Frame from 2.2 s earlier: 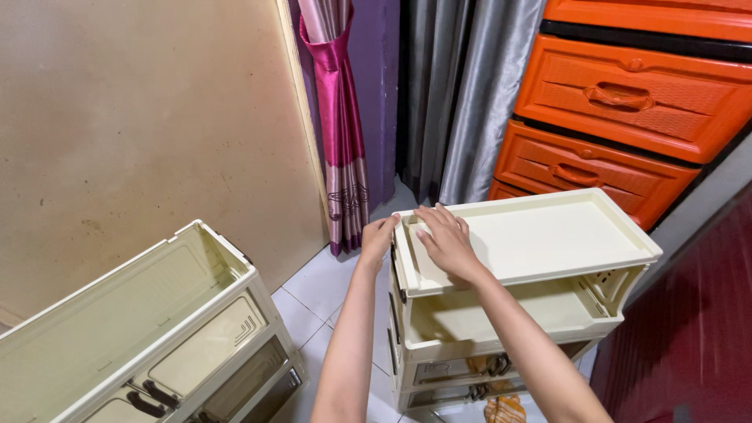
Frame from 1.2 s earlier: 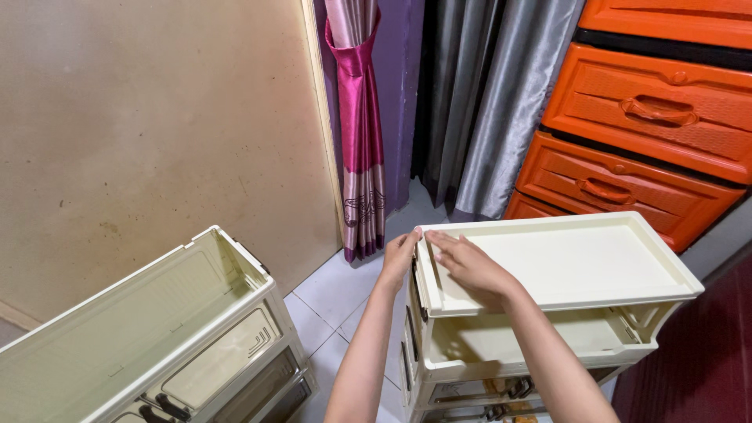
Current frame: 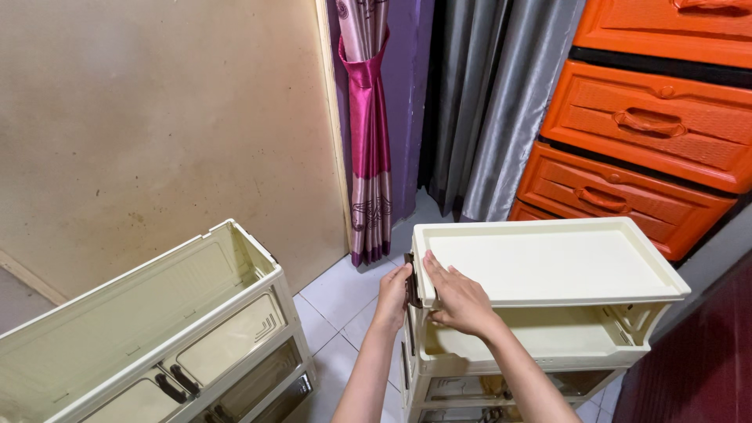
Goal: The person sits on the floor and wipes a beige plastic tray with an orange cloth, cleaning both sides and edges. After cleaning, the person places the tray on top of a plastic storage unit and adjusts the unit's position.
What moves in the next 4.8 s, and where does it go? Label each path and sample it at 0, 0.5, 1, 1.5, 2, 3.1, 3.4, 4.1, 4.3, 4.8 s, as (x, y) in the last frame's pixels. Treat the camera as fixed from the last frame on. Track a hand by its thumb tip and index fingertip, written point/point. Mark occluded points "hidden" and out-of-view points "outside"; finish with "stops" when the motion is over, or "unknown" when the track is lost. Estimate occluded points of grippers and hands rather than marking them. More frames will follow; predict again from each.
cream storage unit with tray top and open shelf: (533, 327) (533, 327) (523, 323) (480, 304) (441, 301) (450, 298) stops
left hand: (408, 267)/(418, 267) (427, 277)/(409, 261) (441, 278)/(412, 257) (395, 225)/(366, 215) (518, 291)/(506, 278) (521, 310)/(526, 290) (520, 309)/(528, 292) (530, 329)/(527, 291) (531, 326)/(531, 291) (532, 320)/(530, 289)
right hand: (433, 320)/(424, 253) (443, 311)/(426, 253) (478, 300)/(505, 253) (551, 344)/(575, 331) (536, 342)/(536, 327) (523, 325)/(522, 308) (532, 321)/(526, 303) (547, 287)/(557, 258) (544, 286)/(543, 255) (543, 283)/(547, 259)

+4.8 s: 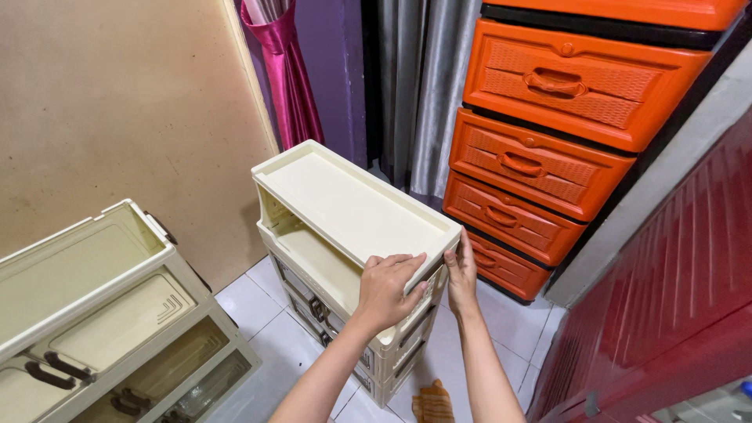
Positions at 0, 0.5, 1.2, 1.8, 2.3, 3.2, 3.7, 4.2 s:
cream storage unit with tray top and open shelf: (345, 267) (343, 276) (363, 277) (362, 270) (391, 268) (445, 274) stops
cream open-top three-tier cabinet: (117, 333) (117, 333) (117, 333) (117, 333) (117, 333) (117, 333) outside (6, 386)
left hand: (424, 285)/(424, 256) (426, 288)/(422, 256) (296, 277)/(273, 257) (263, 253)/(242, 244) (298, 262)/(300, 255) (344, 279)/(335, 261) (156, 278)/(138, 265) (163, 295)/(141, 294)
right hand: (448, 251)/(460, 228) (384, 324)/(424, 295) (454, 284)/(465, 288) (399, 315)/(411, 288) (445, 306)/(442, 281) (419, 316)/(418, 305) (250, 319)/(247, 311) (183, 260)/(184, 259)

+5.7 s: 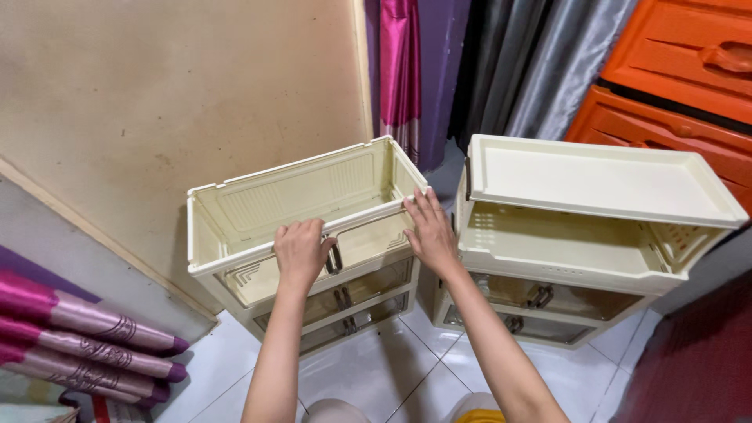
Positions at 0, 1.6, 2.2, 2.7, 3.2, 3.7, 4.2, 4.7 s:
cream storage unit with tray top and open shelf: (564, 249) (557, 247) (582, 193) (506, 88) outside (289, 40) (257, 47) (261, 102)
cream open-top three-tier cabinet: (317, 253) (415, 280) stops
left hand: (333, 241)/(319, 227) (440, 237)/(453, 242) (426, 182)/(448, 186) (318, 104)/(353, 101) outside (28, 53)/(84, 29) outside/(39, 88) (176, 247)/(194, 249)
right hand: (408, 231)/(407, 200) (703, 291)/(673, 278) (730, 239)/(715, 234) unknown

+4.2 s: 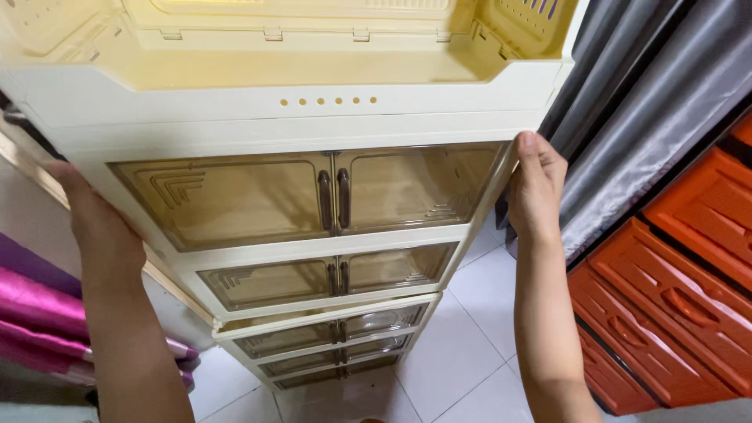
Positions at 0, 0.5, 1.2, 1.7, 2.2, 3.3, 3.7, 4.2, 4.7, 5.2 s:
cream storage unit with tray top and open shelf: (317, 147) (305, 150) (511, 180) (566, 193) (581, 196) (550, 209) (552, 198) (557, 210) (555, 215) (551, 227)
left hand: (63, 178)/(107, 149) (198, 279)/(214, 278) (343, 259)/(363, 260) (367, 238)/(378, 240) (378, 225)/(391, 228) (374, 231)/(386, 233) (362, 230)/(376, 230) (366, 229)/(383, 231) (372, 231)/(387, 234) (371, 234)/(386, 237)
right hand: (529, 137)/(502, 137) (452, 231)/(436, 232) (568, 290)/(554, 292) (573, 327)/(577, 322) (395, 325)/(402, 317) (367, 304)/(386, 283) (601, 305)/(623, 307) (610, 315)/(629, 307) (614, 325)/(629, 319) (605, 330)/(625, 322)

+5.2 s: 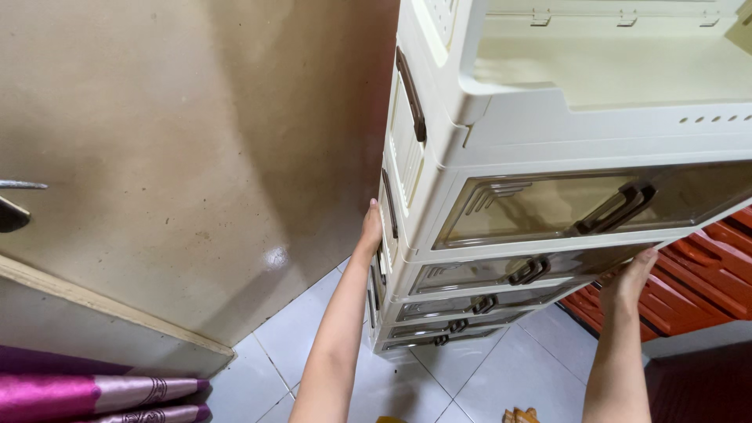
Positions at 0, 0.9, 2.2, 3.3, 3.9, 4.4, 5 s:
cream storage unit with tray top and open shelf: (576, 159) (577, 149) (562, 150) (537, 124) (496, 106) (519, 87) (511, 98)
cream open-top three-tier cabinet: (456, 320) (456, 320) (456, 320) (477, 307) (485, 292) (520, 292) (520, 292)
left hand: (373, 200)/(387, 202) (376, 213)/(386, 212) (388, 260)/(383, 247) (422, 281)/(382, 270) (405, 212)/(370, 215) (566, 258)/(530, 227) (634, 241)/(615, 228)
right hand: (652, 250)/(653, 241) (473, 121)/(530, 50) (439, 252)/(469, 231) (622, 237)/(590, 227) (611, 297)/(584, 282) (638, 195)/(618, 184) (650, 134)/(604, 130)

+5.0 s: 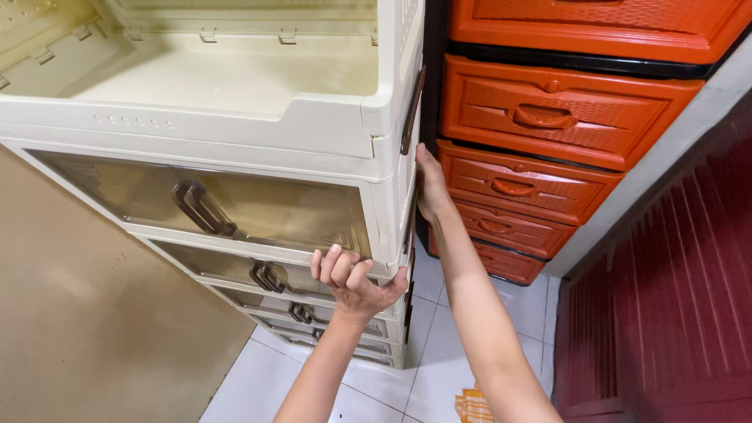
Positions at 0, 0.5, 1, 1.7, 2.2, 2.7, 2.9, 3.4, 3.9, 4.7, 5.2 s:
cream storage unit with tray top and open shelf: (229, 153) (229, 160) (230, 160) (219, 145) (219, 145) (212, 121) (207, 124) (256, 139) (287, 177) stops
cream open-top three-tier cabinet: (320, 331) (320, 331) (320, 331) (320, 331) (320, 331) (305, 348) (288, 353) (289, 363) (303, 384) stops
left hand: (401, 265)/(367, 261) (403, 271)/(370, 268) (404, 272)/(370, 268) (405, 262)/(371, 254) (402, 260)/(369, 248) (360, 263)/(329, 252) (193, 245)/(161, 247) (183, 248)/(189, 241) (204, 314)/(193, 300) (268, 385)/(257, 378) (251, 343)/(233, 337)
right hand: (421, 144)/(399, 141) (421, 31)/outside (423, 58)/(425, 26) (413, 273)/(409, 267) (410, 271)/(413, 254) (382, 286)/(413, 253) (377, 286)/(410, 253) (401, 289)/(419, 263) (446, 311)/(448, 297) (428, 381)/(409, 376) (397, 340)/(401, 325)

